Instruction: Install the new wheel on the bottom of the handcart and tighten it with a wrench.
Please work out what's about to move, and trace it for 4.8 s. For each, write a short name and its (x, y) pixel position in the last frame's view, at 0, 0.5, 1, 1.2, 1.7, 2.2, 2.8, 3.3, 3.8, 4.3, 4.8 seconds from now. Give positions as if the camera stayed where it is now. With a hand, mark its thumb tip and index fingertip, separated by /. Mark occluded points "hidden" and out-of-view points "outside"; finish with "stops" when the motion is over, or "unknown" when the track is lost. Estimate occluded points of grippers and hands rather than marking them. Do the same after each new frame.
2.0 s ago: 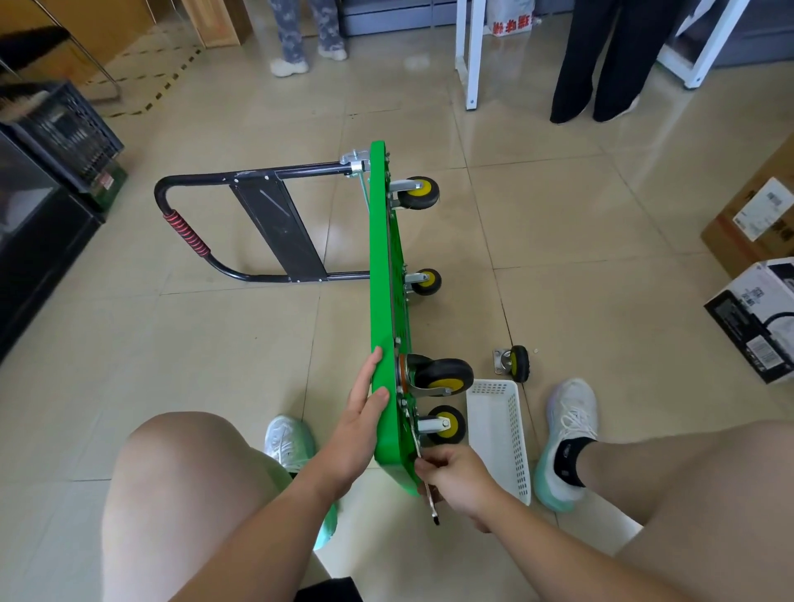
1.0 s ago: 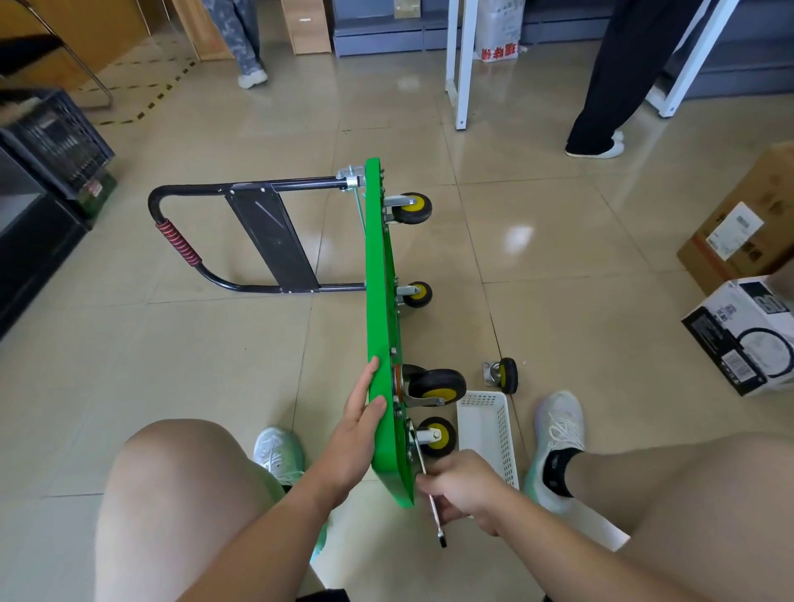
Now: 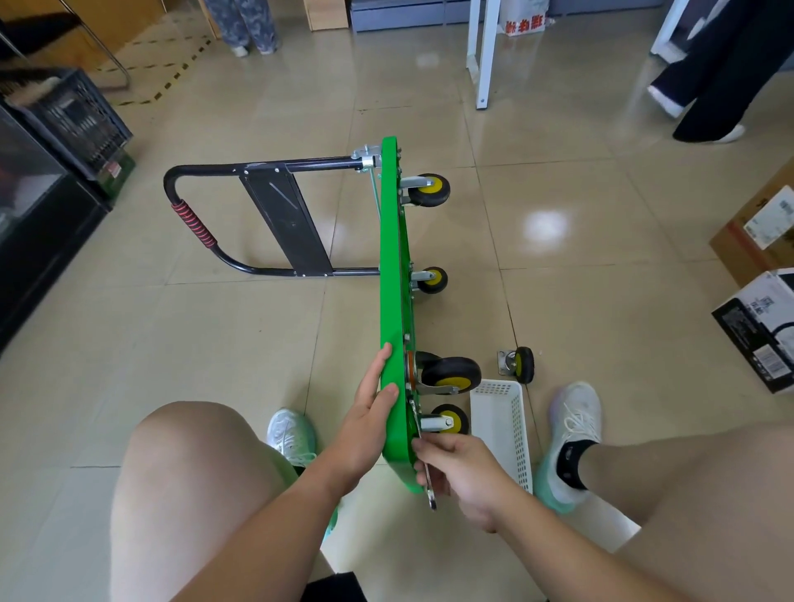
silver open-end wrench: (423, 456) (439, 472) (427, 451) (426, 461) (432, 458) (432, 458) (425, 460) (441, 469) (427, 452) (423, 453) (436, 468)
right hand: (412, 446)/(404, 447) (429, 475)/(420, 454) (419, 458)/(418, 432) (416, 462)/(412, 439) (420, 453)/(416, 454) (422, 465)/(422, 440) (411, 451)/(408, 443) (429, 467)/(424, 455) (418, 458)/(418, 435) (409, 440)/(406, 444) (425, 471)/(421, 451)

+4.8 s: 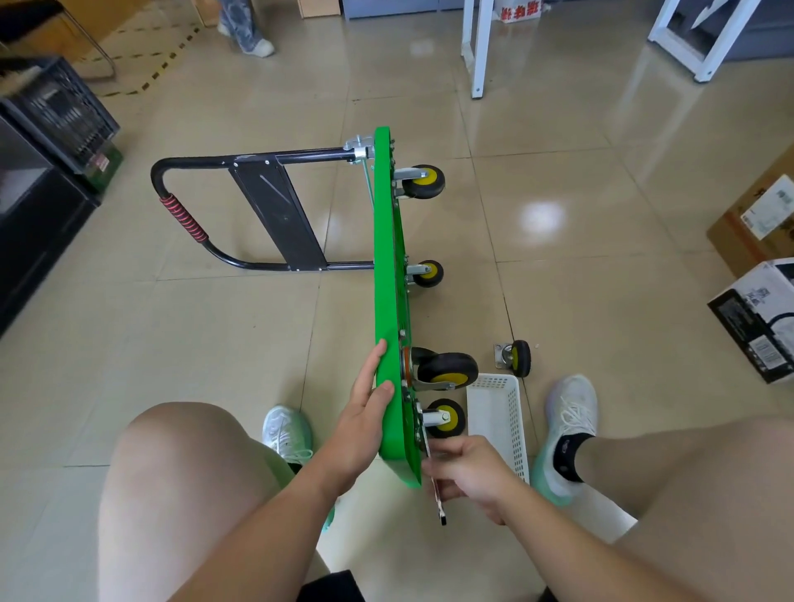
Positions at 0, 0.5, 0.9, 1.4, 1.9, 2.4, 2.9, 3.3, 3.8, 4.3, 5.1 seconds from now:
silver open-end wrench: (432, 465) (419, 448) (423, 444) (432, 464) (416, 453) (421, 445) (429, 471) (417, 454) (426, 432) (432, 467) (420, 457)
right hand: (421, 468)/(417, 448) (410, 454)/(411, 431) (406, 429)/(405, 436) (422, 470)/(419, 450) (409, 457)/(407, 435) (402, 426)/(403, 434) (419, 472)/(415, 457) (407, 456)/(405, 437) (405, 417)/(407, 426) (423, 467)/(420, 455) (411, 455)/(408, 437)

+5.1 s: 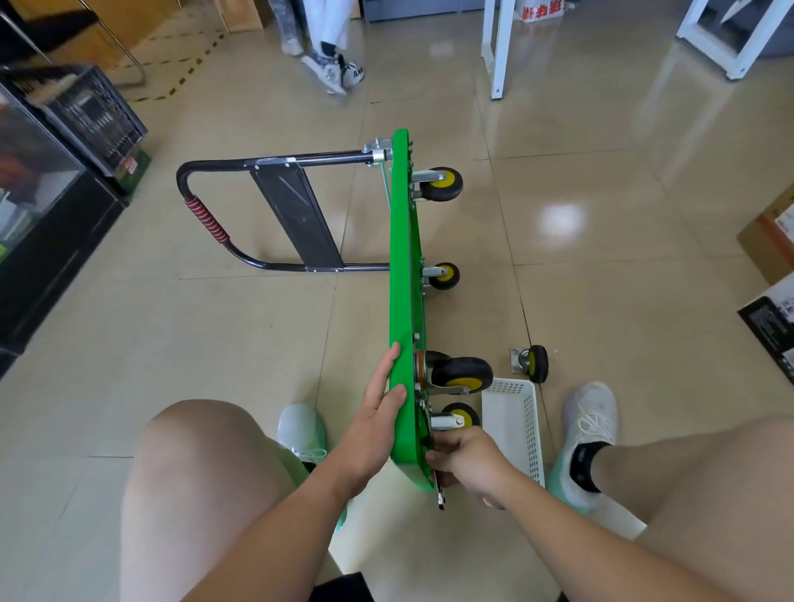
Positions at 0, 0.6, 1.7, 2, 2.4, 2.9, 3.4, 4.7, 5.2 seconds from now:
silver open-end wrench: (434, 460) (430, 466) (453, 465) (439, 458) (433, 461) (438, 456) (450, 467) (436, 464) (439, 465)
right hand: (425, 458)/(422, 441) (421, 457)/(418, 449) (444, 468)/(439, 451) (431, 464)/(430, 440) (425, 458)/(424, 438) (421, 442)/(422, 449) (442, 472)/(436, 453) (423, 452)/(426, 455) (427, 456)/(428, 462)

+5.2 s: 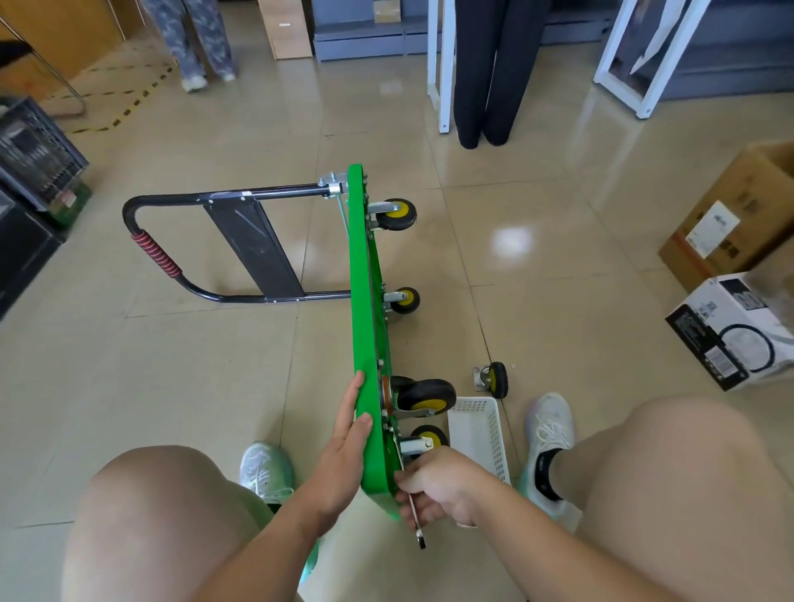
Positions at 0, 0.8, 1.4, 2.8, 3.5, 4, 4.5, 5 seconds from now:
silver open-end wrench: (408, 490) (444, 405) (436, 336) (378, 312) (376, 312) (380, 330) (393, 315) (391, 313)
left hand: (366, 410)/(363, 369) (366, 407)/(361, 370) (368, 408)/(359, 370) (366, 345)/(370, 305) (364, 340)/(365, 295) stops
right hand: (396, 483)/(397, 488) (438, 427)/(419, 391) (451, 343)/(444, 334) (369, 306)/(362, 290) (368, 314)/(360, 295) (373, 328)/(371, 324) (389, 300)/(384, 296) (387, 319)/(380, 301)

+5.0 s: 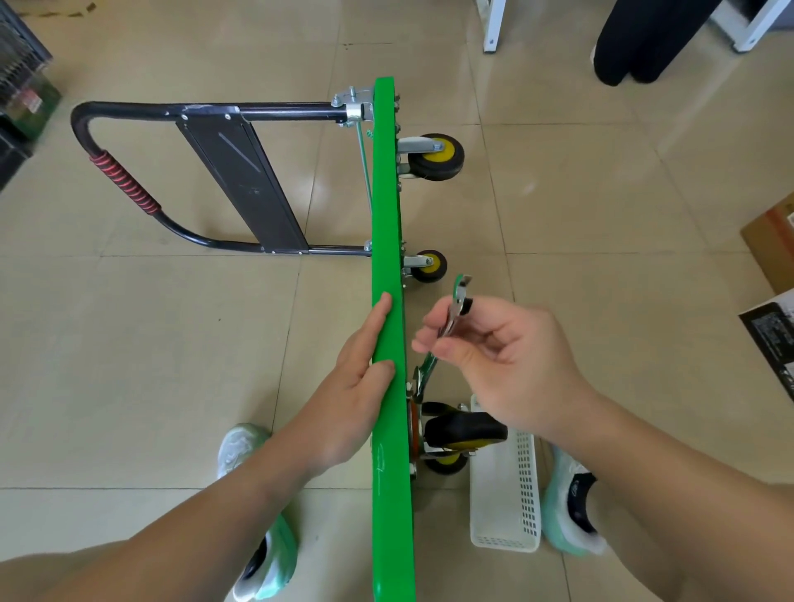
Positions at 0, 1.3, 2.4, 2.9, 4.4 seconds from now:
silver open-end wrench: (442, 338) (422, 340) (426, 331) (428, 353) (426, 338)
right hand: (432, 344)/(427, 318) (414, 334)/(402, 321) (413, 321)/(405, 299) (418, 350)/(404, 335) (417, 336)/(408, 308)

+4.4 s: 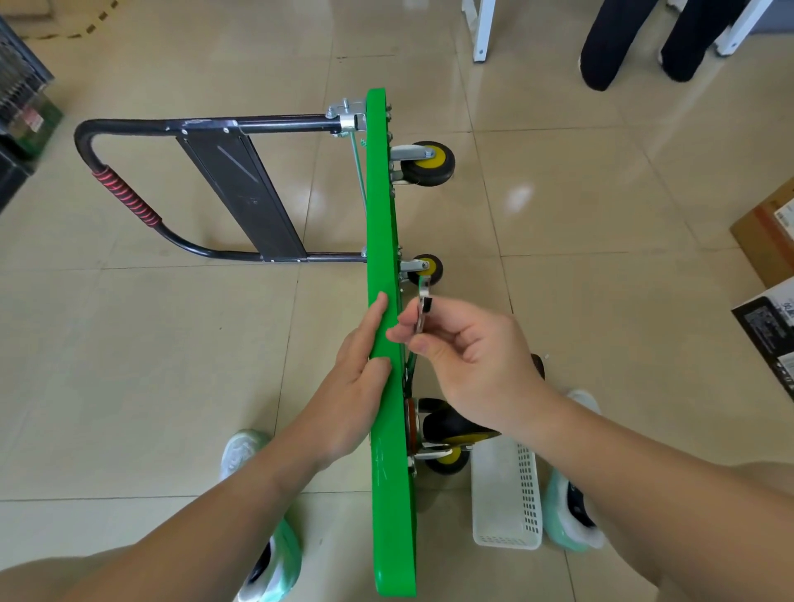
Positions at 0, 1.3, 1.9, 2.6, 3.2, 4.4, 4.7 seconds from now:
silver open-end wrench: (418, 333) (431, 316) (427, 340) (417, 346) (419, 337) (419, 350) (422, 376)
right hand: (411, 331)/(401, 304) (430, 295)/(428, 296) (422, 346)/(416, 312) (415, 352)/(406, 330) (417, 317)/(418, 316) (416, 352)/(408, 332) (417, 374)/(410, 356)

